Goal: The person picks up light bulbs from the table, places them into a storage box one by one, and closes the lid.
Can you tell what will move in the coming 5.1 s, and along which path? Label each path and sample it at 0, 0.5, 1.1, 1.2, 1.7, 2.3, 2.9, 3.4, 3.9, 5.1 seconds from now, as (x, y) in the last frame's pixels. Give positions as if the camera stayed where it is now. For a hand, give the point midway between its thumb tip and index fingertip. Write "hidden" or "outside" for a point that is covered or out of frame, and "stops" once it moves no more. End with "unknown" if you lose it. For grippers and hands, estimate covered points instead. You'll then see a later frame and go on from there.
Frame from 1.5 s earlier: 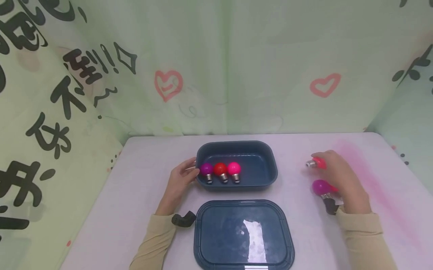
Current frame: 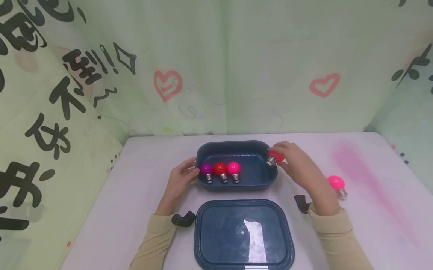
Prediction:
red light bulb: (275, 157) (263, 158) (254, 163) (252, 164) (251, 168) (249, 169) (263, 177) stops
right hand: (278, 158) (266, 158) (257, 162) (256, 162) (255, 165) (254, 164) (271, 161) (284, 162) (296, 169) (315, 186)

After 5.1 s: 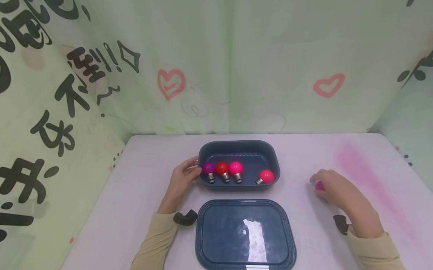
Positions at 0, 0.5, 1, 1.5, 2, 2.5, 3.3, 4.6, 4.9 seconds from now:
purple light bulb: (320, 186) (317, 182) (305, 172) (291, 166) (277, 162) (262, 163) (253, 166) stops
right hand: (318, 186) (315, 183) (301, 172) (288, 167) (275, 161) (262, 161) (254, 164) (267, 158) (280, 160)

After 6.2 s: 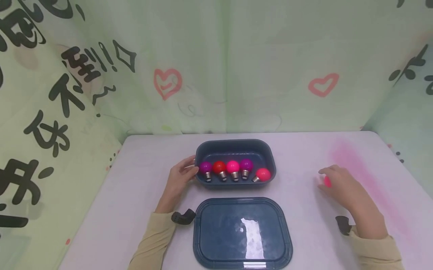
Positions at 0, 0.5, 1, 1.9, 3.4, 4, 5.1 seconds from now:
pink light bulb: (327, 181) (329, 182) (315, 174) (284, 159) (258, 153) (255, 154) (253, 157)
right hand: (324, 179) (328, 180) (315, 174) (286, 160) (262, 153) (259, 154) (256, 155)

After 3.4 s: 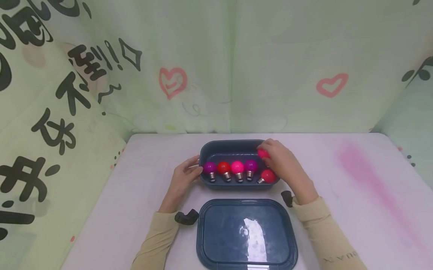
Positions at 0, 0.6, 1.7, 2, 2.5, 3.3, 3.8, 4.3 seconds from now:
left hand: (208, 162) (209, 161) (208, 162) (208, 161) (203, 165) (201, 185) (203, 199) (204, 210)
right hand: (267, 154) (264, 155) (261, 156) (264, 155) (272, 160) (287, 181) (289, 198) (288, 208)

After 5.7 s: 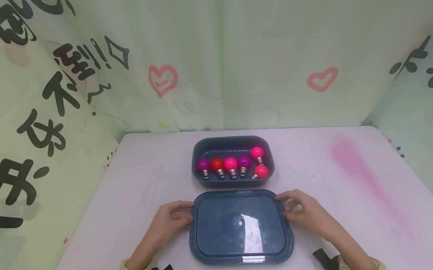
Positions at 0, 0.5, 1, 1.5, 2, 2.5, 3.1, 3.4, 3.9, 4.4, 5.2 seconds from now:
dark blue box lid: (241, 226) (241, 221) (240, 216) (243, 213) (246, 208) (247, 198) (243, 185) (241, 182) (239, 183) (238, 188) (237, 184)
left hand: (200, 210) (198, 204) (196, 200) (198, 200) (199, 197) (199, 192) (197, 192) (195, 192) (197, 190) (197, 187) (197, 182)
right hand: (284, 206) (285, 200) (287, 197) (290, 195) (292, 190) (294, 188) (291, 186) (291, 187) (289, 187) (288, 184) (284, 177)

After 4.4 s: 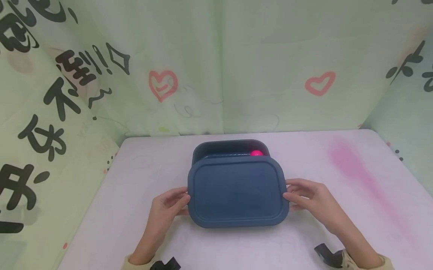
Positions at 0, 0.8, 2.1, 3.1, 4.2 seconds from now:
dark blue box lid: (237, 191) (236, 187) (232, 168) (232, 162) (232, 163)
left hand: (196, 191) (196, 186) (197, 169) (199, 161) (199, 162)
right hand: (287, 187) (284, 180) (275, 163) (274, 157) (273, 157)

